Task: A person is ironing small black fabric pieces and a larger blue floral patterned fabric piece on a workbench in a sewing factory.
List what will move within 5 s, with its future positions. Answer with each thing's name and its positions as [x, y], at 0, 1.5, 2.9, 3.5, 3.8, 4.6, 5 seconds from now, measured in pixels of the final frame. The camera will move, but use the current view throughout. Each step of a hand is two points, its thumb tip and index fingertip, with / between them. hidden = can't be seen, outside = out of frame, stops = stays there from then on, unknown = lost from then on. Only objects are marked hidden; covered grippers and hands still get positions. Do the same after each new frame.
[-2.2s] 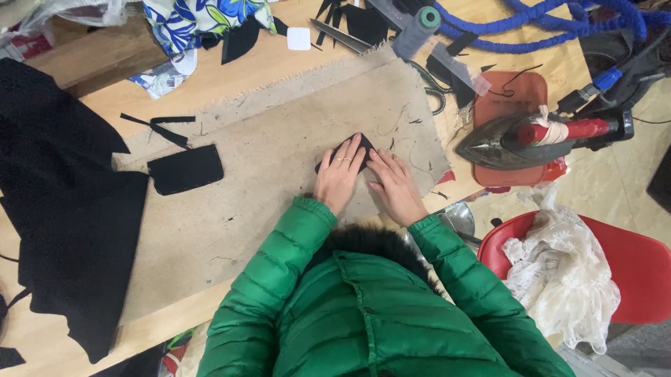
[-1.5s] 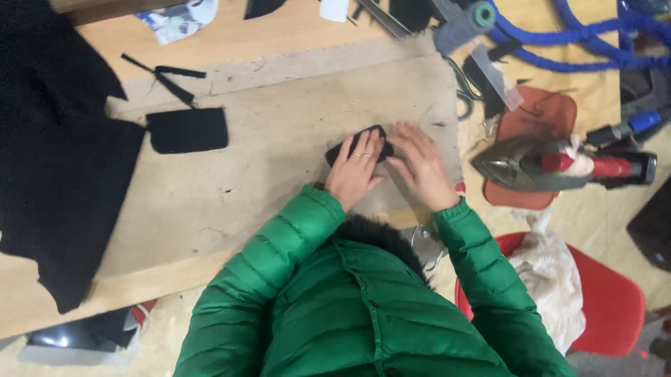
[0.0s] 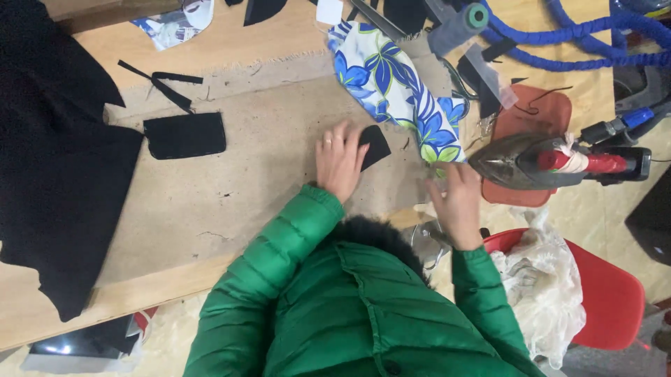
small black fabric flap: [362, 150] [408, 223] [342, 222] stops
blue floral fabric piece: [398, 89] [403, 107] [411, 125] [362, 198] [368, 157] [371, 156] [380, 148]
left hand: [368, 147]/[364, 128] [398, 174]/[397, 167] [407, 129]/[411, 122] [326, 161]/[327, 156] [380, 154]/[381, 129] [342, 148]/[352, 139] [393, 81]/[399, 46]
right hand: [429, 181]/[436, 164] [407, 170]/[410, 163] [442, 157]/[442, 153] [405, 187]/[401, 186] [427, 159]/[437, 146] [534, 174]/[568, 127] [500, 174]/[550, 127]

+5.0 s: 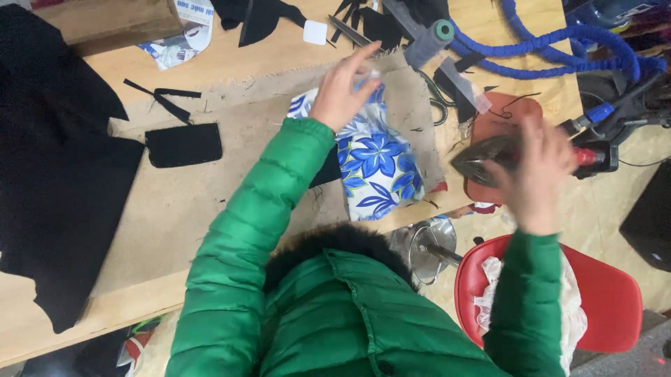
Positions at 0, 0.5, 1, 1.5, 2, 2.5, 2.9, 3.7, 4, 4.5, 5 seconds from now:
small black fabric flap: [327, 168] [318, 158] [308, 160] [300, 162] [306, 162] [303, 161] [342, 165] [346, 167] [349, 170] stops
blue floral fabric piece: [367, 149] [359, 128] [389, 120] [392, 120] [392, 120] [392, 120] [392, 120] [392, 120] [392, 120] [392, 120] hidden
left hand: [374, 83]/[377, 51] [323, 165]/[311, 149] [338, 173]/[334, 143] [341, 187]/[336, 154] [339, 183]/[338, 148] [343, 189]/[338, 156] [366, 201]/[368, 168] [366, 193]/[369, 166] [371, 195]/[371, 164] stops
right hand: [479, 165]/[518, 118] [379, 171]/[378, 169] [411, 151]/[420, 137] [340, 184]/[337, 161] [340, 195]/[337, 173] [348, 164]/[349, 158] [369, 179]/[380, 172] [371, 187]/[367, 177] [374, 197]/[368, 182] [387, 191]/[390, 175] unknown

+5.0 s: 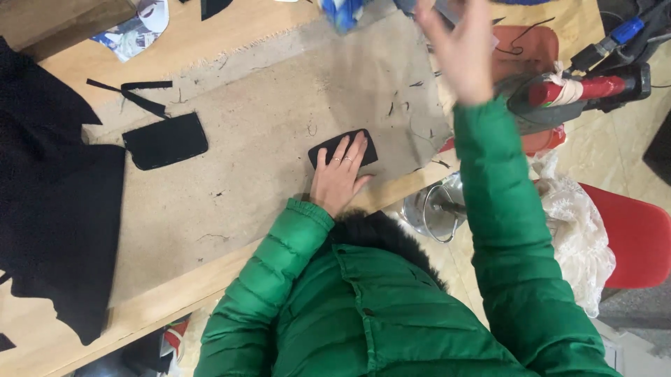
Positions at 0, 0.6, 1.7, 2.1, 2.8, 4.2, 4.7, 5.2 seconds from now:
steam iron with red handle: [550, 98] [550, 98] [550, 98] [542, 102] [445, 144] [446, 173] [417, 155] [442, 184]
left hand: [373, 176]/[366, 140] [365, 171]/[373, 147] [369, 174]/[371, 149] [371, 173]/[371, 148] [370, 175]/[366, 152] [356, 171]/[351, 153] [348, 178]/[343, 169] [341, 158]/[339, 153]

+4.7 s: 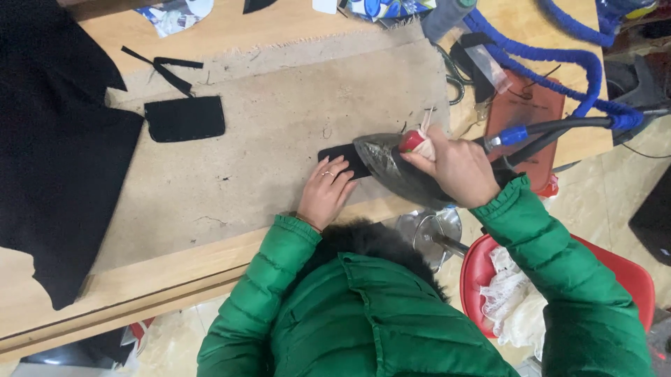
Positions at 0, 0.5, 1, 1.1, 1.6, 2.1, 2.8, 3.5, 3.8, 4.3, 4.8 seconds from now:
small black fabric flap: [347, 162] [356, 161] [354, 163] [354, 162] [430, 161] [425, 171] [430, 169] [356, 141] stops
steam iron with red handle: [428, 168] [447, 200] [539, 157] [543, 146] stops
left hand: [357, 181]/[353, 172] [353, 161]/[352, 156] [375, 154]/[361, 140] [375, 156]/[365, 150] [441, 155]/[438, 150] [444, 169]/[447, 158] [428, 170]/[435, 164] [331, 180]/[336, 153] [329, 188]/[330, 158] [323, 187]/[323, 167] [351, 165]/[357, 155]
right hand: [405, 159]/[435, 143] [429, 195]/[449, 174] [550, 132]/[558, 136] [556, 119]/[563, 122] [486, 141]/[487, 119] [446, 163]/[449, 156] [435, 169]/[441, 161] [403, 167]/[402, 157] [377, 176]/[383, 147] [385, 182]/[391, 153] [398, 169]/[400, 153]

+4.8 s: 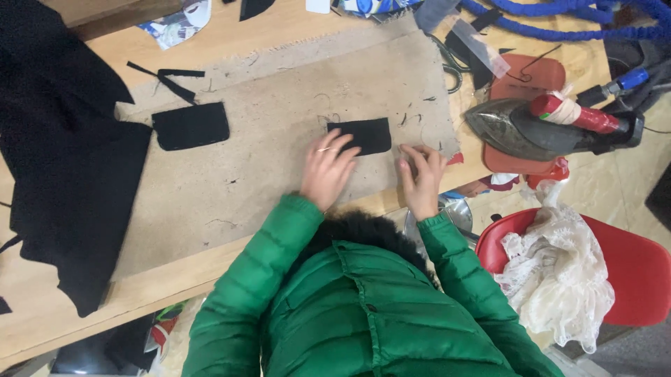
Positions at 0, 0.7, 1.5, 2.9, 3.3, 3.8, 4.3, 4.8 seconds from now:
small black fabric flap: [360, 137] [394, 172] [395, 172] [359, 146] stops
steam iron with red handle: [545, 126] [545, 126] [545, 126] [545, 126] [545, 126] [545, 126] [542, 124] [486, 148]
left hand: [354, 162]/[359, 151] [403, 161]/[405, 155] [404, 162]/[411, 158] [368, 147]/[382, 132] [366, 154]/[384, 131] [370, 163]/[383, 135] [385, 163]/[383, 133] [388, 177]/[383, 140]
right hand: [400, 162]/[402, 146] [408, 159]/[409, 148] [411, 161]/[412, 155] [382, 149]/[383, 139] [377, 164]/[380, 146] [379, 172]/[380, 149] [531, 120]/[552, 89] [491, 128]/[503, 101]

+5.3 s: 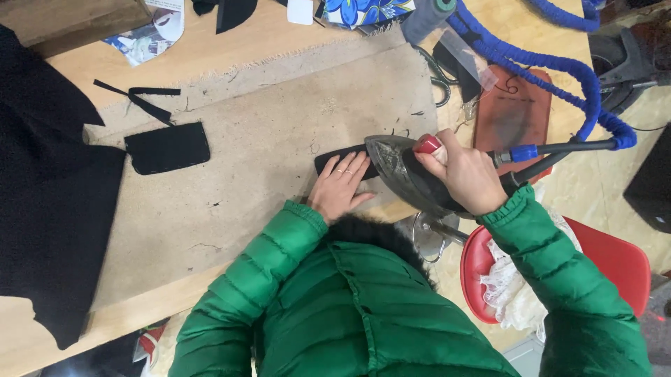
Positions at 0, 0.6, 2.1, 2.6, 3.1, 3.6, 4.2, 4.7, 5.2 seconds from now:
small black fabric flap: [347, 164] [342, 169] [333, 173] [330, 177] [330, 177] [330, 177] [330, 177] [372, 162] [429, 159]
steam iron with red handle: [435, 173] [419, 175] [409, 169] [386, 171] [390, 173] [405, 181] [444, 200] [537, 149] [562, 149]
left hand: [375, 195]/[368, 160] [346, 200]/[340, 181] [328, 191]/[325, 177] [307, 187]/[303, 175] [288, 191]/[280, 178] [288, 190]/[280, 178] [299, 183]/[294, 171] [364, 158]/[354, 140] [402, 153]/[395, 148]
right hand: [419, 156]/[437, 143] [404, 162]/[422, 149] [391, 160]/[410, 146] [365, 169]/[382, 152] [372, 171]/[389, 154] [385, 183]/[400, 163] [433, 188]/[439, 170] [550, 119]/[543, 126] [493, 127]/[495, 102]

